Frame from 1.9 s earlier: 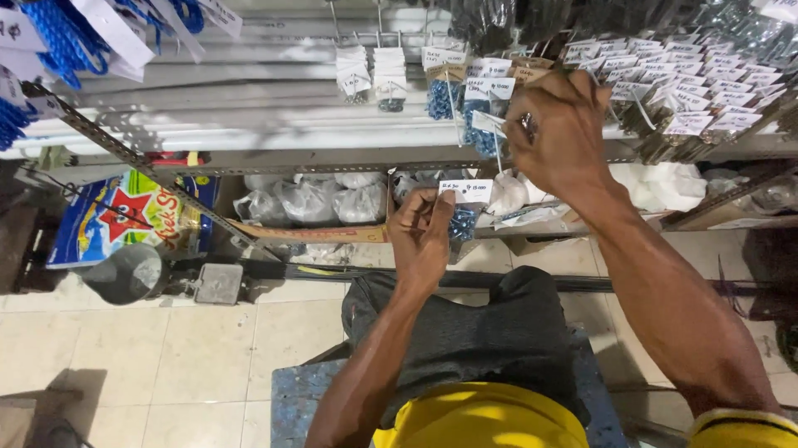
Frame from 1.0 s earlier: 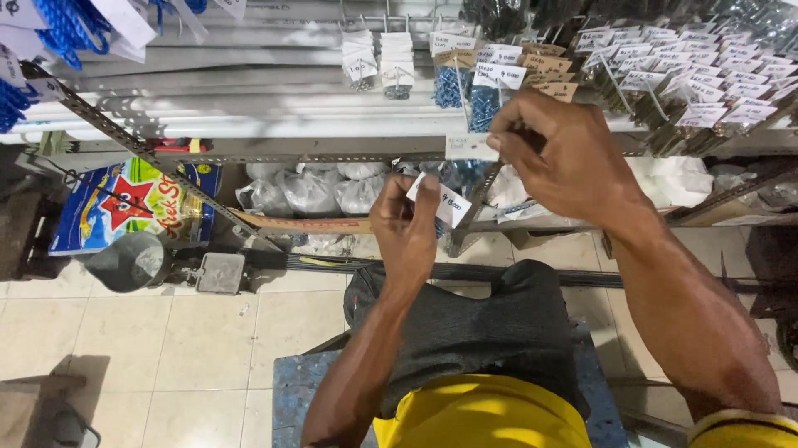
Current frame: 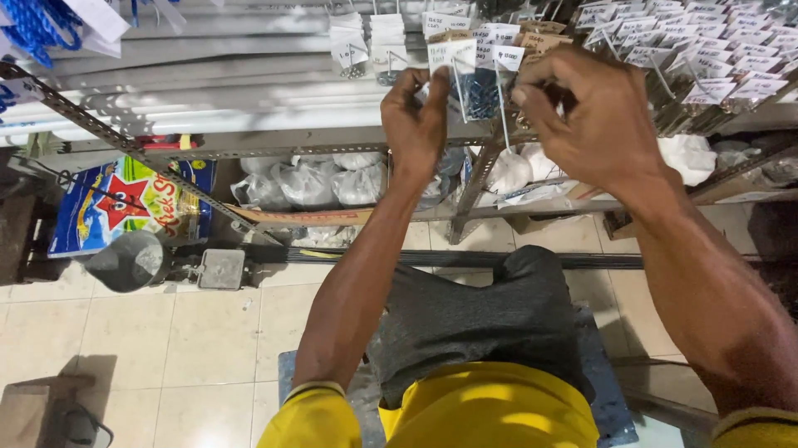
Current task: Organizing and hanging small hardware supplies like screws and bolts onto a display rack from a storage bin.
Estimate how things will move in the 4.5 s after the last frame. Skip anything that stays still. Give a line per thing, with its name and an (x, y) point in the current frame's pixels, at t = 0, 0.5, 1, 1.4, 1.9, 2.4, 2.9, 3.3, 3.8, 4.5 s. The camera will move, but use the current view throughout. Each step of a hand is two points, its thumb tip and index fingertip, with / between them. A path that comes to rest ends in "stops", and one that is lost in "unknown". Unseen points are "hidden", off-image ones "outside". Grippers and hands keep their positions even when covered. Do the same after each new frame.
blue screw packet with white label: (421, 95) (474, 220) (504, 191) (505, 169) (503, 172) (501, 130) (488, 92) (488, 72) (497, 78) (503, 84)
left hand: (444, 72)/(440, 94) (456, 174)/(461, 193) (498, 174)/(501, 186) (499, 149)/(505, 154) (500, 152)/(501, 156) (494, 115)/(494, 124) (486, 91)/(485, 81) (482, 123)/(490, 103) (470, 96)/(493, 66) (563, 234)/(583, 248)
right hand: (522, 86)/(523, 93) (524, 216)/(523, 201) (537, 170)/(530, 171) (549, 145)/(541, 137) (538, 152)/(535, 148) (530, 162)/(524, 137) (504, 153)/(500, 85) (506, 138)/(500, 73) (513, 171)/(517, 115) (631, 289)/(615, 275)

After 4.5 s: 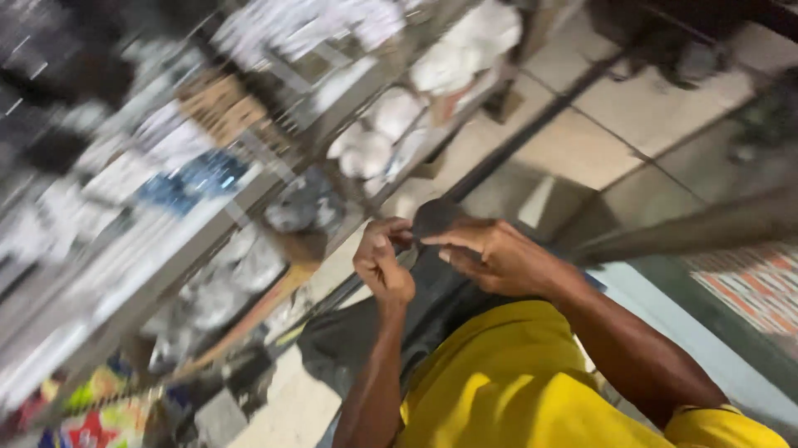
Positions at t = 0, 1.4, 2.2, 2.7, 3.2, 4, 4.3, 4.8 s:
blue screw packet with white label: hidden outside outside outside (575, 273) (339, 263) (344, 256) (322, 265)
left hand: (373, 236)/(406, 224) outside outside outside (556, 299)/(559, 237) (334, 288)/(329, 281) (317, 273)/(316, 267) (288, 275)/(296, 273)
right hand: (444, 249)/(426, 246) outside outside unknown

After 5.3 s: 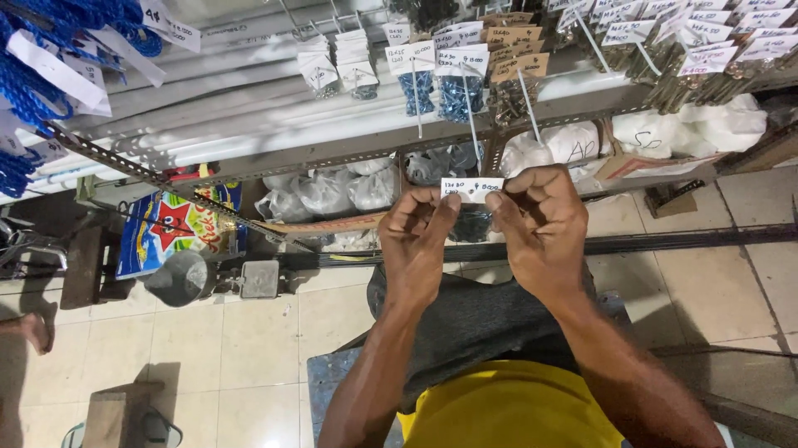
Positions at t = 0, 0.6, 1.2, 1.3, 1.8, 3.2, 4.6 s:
blue screw packet with white label: (471, 208) (482, 195) (481, 183) (481, 180) (477, 176) (465, 110) (465, 110)
left hand: (451, 197)/(454, 199) (465, 177)/(470, 185) (464, 168)/(464, 178) (463, 165)/(464, 176) (458, 165)/(459, 175) (450, 117)/(439, 116) outside
right hand: (496, 194)/(508, 193) (510, 197)/(501, 185) (501, 192)/(496, 170) (502, 191)/(496, 168) (499, 189)/(491, 168) (480, 176)/(474, 120) outside

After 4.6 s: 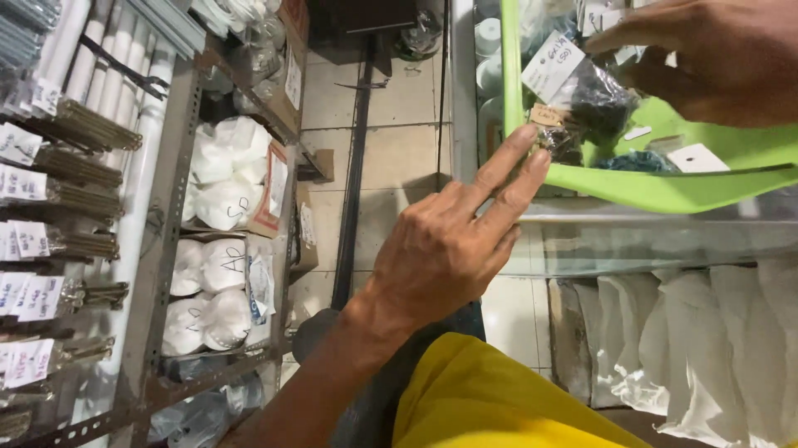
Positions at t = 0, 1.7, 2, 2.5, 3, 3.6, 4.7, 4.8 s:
black screw packet with white label: (580, 87) outside outside outside outside outside outside outside
left hand: (514, 214)/(537, 155) outside outside outside outside outside outside outside
right hand: (621, 69)/(587, 52) outside/(259, 442) outside outside outside outside outside outside

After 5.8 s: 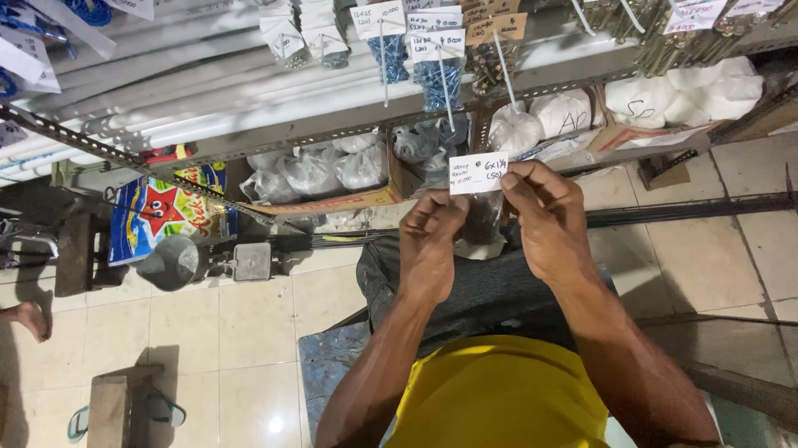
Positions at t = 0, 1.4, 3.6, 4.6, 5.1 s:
brass screw packet with brown label: hidden outside hidden (446, 188) (431, 175)
left hand: (462, 198)/(462, 203) outside (666, 295)/(685, 233) (414, 172)/(426, 189) (399, 162)/(414, 172)

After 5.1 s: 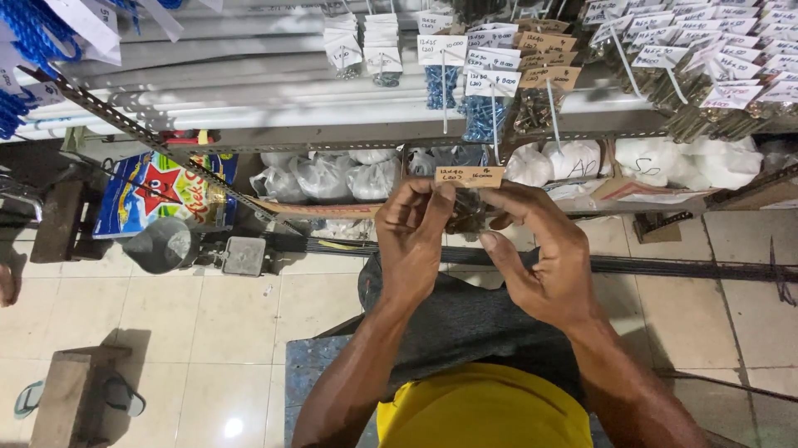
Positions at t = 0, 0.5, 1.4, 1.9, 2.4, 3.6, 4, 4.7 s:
brass screw packet with brown label: (469, 197) (493, 195) (566, 173) (560, 152) (549, 112) (537, 117) (543, 116) (567, 114)
left hand: (453, 181)/(462, 192) (477, 184)/(477, 186) (549, 166)/(540, 158) (540, 156)/(538, 137) (532, 173)/(539, 144) (497, 153)/(516, 172) (512, 160)/(519, 184) (640, 270)/(636, 264)
right hand: (488, 228)/(484, 189) (513, 223)/(511, 187) (579, 199)/(578, 177) (577, 176)/(578, 148) (568, 142)/(562, 102) (530, 131)/(541, 120) (549, 140)/(561, 122) (700, 287)/(701, 273)

